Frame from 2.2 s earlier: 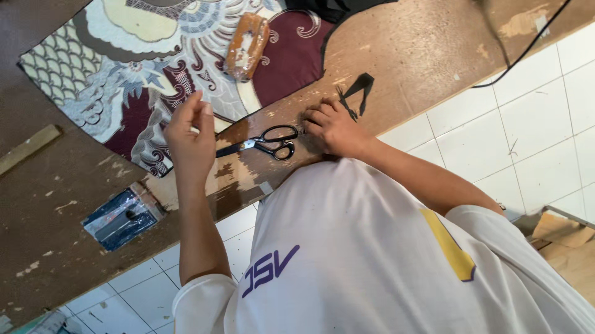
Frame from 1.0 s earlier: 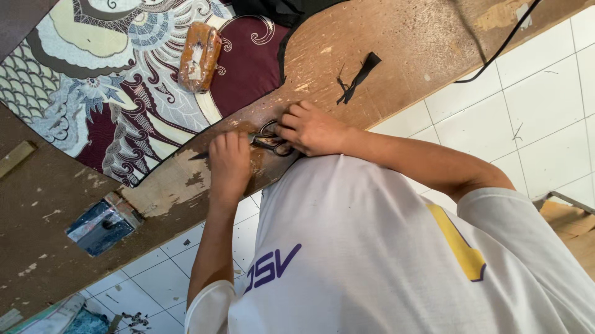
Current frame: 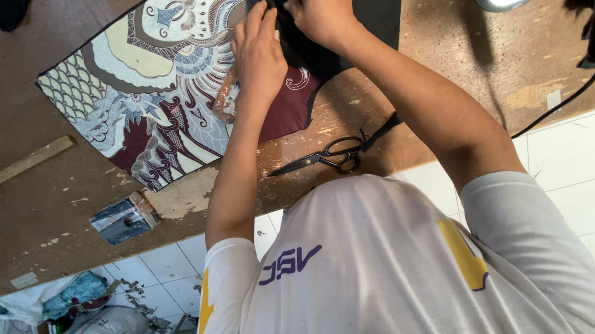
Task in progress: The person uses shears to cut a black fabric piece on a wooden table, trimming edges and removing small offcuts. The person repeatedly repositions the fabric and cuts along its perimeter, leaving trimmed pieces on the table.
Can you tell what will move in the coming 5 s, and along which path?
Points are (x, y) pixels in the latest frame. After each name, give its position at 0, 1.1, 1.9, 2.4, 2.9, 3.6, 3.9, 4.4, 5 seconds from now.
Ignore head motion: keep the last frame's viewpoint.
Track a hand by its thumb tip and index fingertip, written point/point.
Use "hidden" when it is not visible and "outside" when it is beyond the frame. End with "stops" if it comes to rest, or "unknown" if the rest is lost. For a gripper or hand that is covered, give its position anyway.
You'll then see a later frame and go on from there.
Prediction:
black fabric piece: (330, 37) outside outside outside outside outside outside outside outside
left hand: (275, 38)/(272, 14) (303, 32)/(309, 4) (378, 41)/(374, 19) (381, 29)/(377, 30) (394, 19)/(389, 19) (388, 27)/(384, 23) (389, 39)/(390, 19) (390, 39)/(391, 23) outside
right hand: (285, 5)/(295, 4) (376, 4)/outside (403, 18)/outside (422, 20)/(421, 8) (408, 17)/(416, 1) (398, 24)/(408, 8) (402, 20)/(409, 5) outside outside

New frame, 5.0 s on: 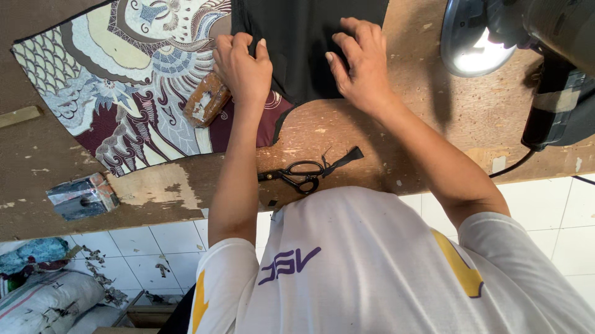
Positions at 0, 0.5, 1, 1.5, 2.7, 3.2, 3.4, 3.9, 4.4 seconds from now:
black fabric piece: (302, 42) (280, 26) (282, 35) (285, 29) (279, 29) (302, 53) (308, 84) stops
wide tapered black fabric scrap: (351, 156) (351, 156) (351, 156) (351, 156) (351, 156) (351, 156) (351, 156) (330, 177) (357, 177)
left hand: (263, 41)/(251, 41) (308, 53)/(304, 47) (299, 62)/(296, 45) (296, 56)/(292, 52) (295, 71)/(311, 54) (310, 13)/outside unknown
right hand: (330, 55)/(335, 37) (312, 32)/(303, 28) (329, 45)/(340, 3) (339, 8)/(349, 11) (346, 27)/(339, 15) (319, 81)/(329, 38) (321, 83)/(335, 42) (337, 187)/(333, 175) (409, 170)/(410, 152)

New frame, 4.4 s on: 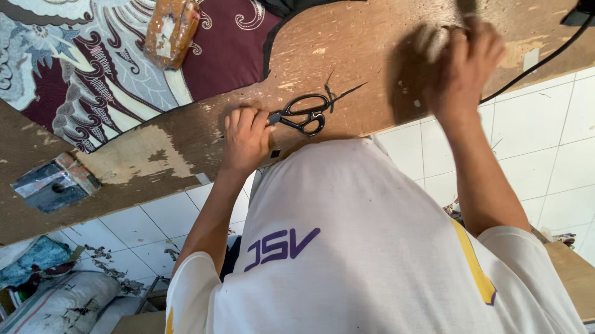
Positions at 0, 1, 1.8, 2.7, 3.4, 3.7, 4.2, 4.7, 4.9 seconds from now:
black metal shears: (284, 116) (369, 92) (351, 68) (361, 51) (365, 33) (367, 37) (369, 13) (380, 6) outside
black fabric piece: (302, 4) outside outside outside outside outside outside outside outside
wide tapered black fabric scrap: (385, 90) (482, 61) stops
left hand: (272, 129)/(267, 114) (325, 36)/(328, 15) (328, 27)/(332, 17) (322, 28)/(325, 21) (328, 25)/(330, 18) (326, 24)/(328, 16) (330, 20)/(330, 13) (331, 17)/(329, 9) (331, 17)/(331, 6)
right hand: (442, 69)/(441, 43) (371, 119)/(365, 118) (334, 95)/(338, 103) (332, 81)/(343, 91) (332, 61)/(344, 77) (335, 67)/(351, 84) (337, 43)/(348, 64) (348, 40)/(359, 64) (345, 19)/(358, 46)

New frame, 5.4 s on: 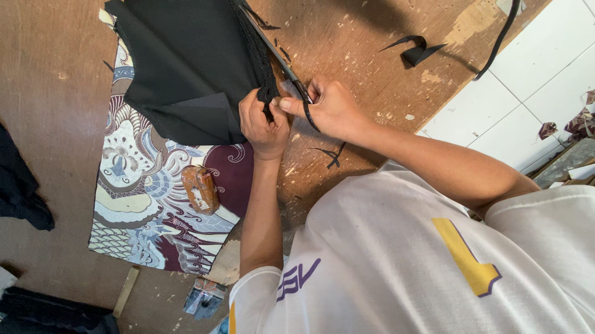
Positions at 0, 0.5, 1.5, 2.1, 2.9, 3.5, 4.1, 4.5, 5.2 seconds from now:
black metal shears: (288, 72) (277, 57) (266, 39) (326, 62) (355, 82) (279, 147) (290, 180) (291, 178) (289, 150)
black fabric piece: (190, 69) (188, 69) (190, 68) (196, 66) (291, 89) stops
left hand: (272, 98)/(266, 98) (270, 98)/(264, 92) (270, 98)/(262, 92) (269, 93)/(262, 91) (277, 82)/(262, 60) (272, 144)/(282, 137) (284, 179)/(291, 170) (284, 180)/(291, 167) (297, 154)/(298, 146)
right hand: (284, 104)/(315, 104) (273, 87)/(304, 88) (261, 75)/(298, 71) (319, 81)/(329, 90) (360, 113)/(372, 114) (389, 33)/(395, 10) unknown

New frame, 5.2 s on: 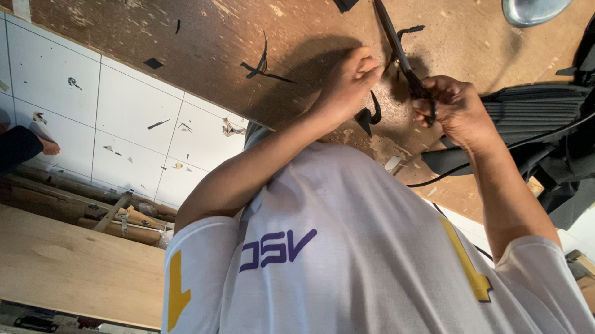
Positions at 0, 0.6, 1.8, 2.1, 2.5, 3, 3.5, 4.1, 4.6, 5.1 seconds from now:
black metal shears: (403, 61) (369, 51) (372, 45) (369, 35) (362, 26) (357, 21) (355, 18) (363, 51) (366, 15) (368, 40)
left hand: (381, 67)/(378, 61) (321, 22)/(326, 19) (332, 10)/(338, 16) (336, 11)/(341, 16) (333, 11)/(337, 14) (331, 13)/(334, 16) (330, 14)/(335, 15) (326, 85)/(305, 98) unknown
right hand: (417, 105)/(416, 92) (386, 82)/(385, 74) (378, 74)/(388, 67) (380, 63)/(387, 59) (374, 52)/(382, 51) (369, 45)/(377, 46) (366, 43)/(376, 41) (377, 81)/(383, 69) (360, 44)/(376, 44) (364, 76)/(376, 78)

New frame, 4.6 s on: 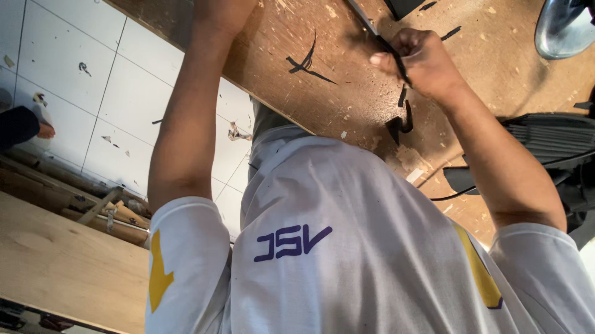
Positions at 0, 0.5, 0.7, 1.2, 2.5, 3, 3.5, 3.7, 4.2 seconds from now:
black metal shears: (377, 35) (379, 57) (390, 64) (388, 65) (406, 33) (408, 53) (441, 68) stops
right hand: (372, 63)/(387, 61) (377, 92)/(389, 93) (383, 90)/(390, 89) (383, 83)/(383, 94) (393, 49)/(380, 68) (397, 67)/(384, 81) (428, 62)/(432, 81) (424, 62)/(432, 81) (431, 61)/(436, 76)

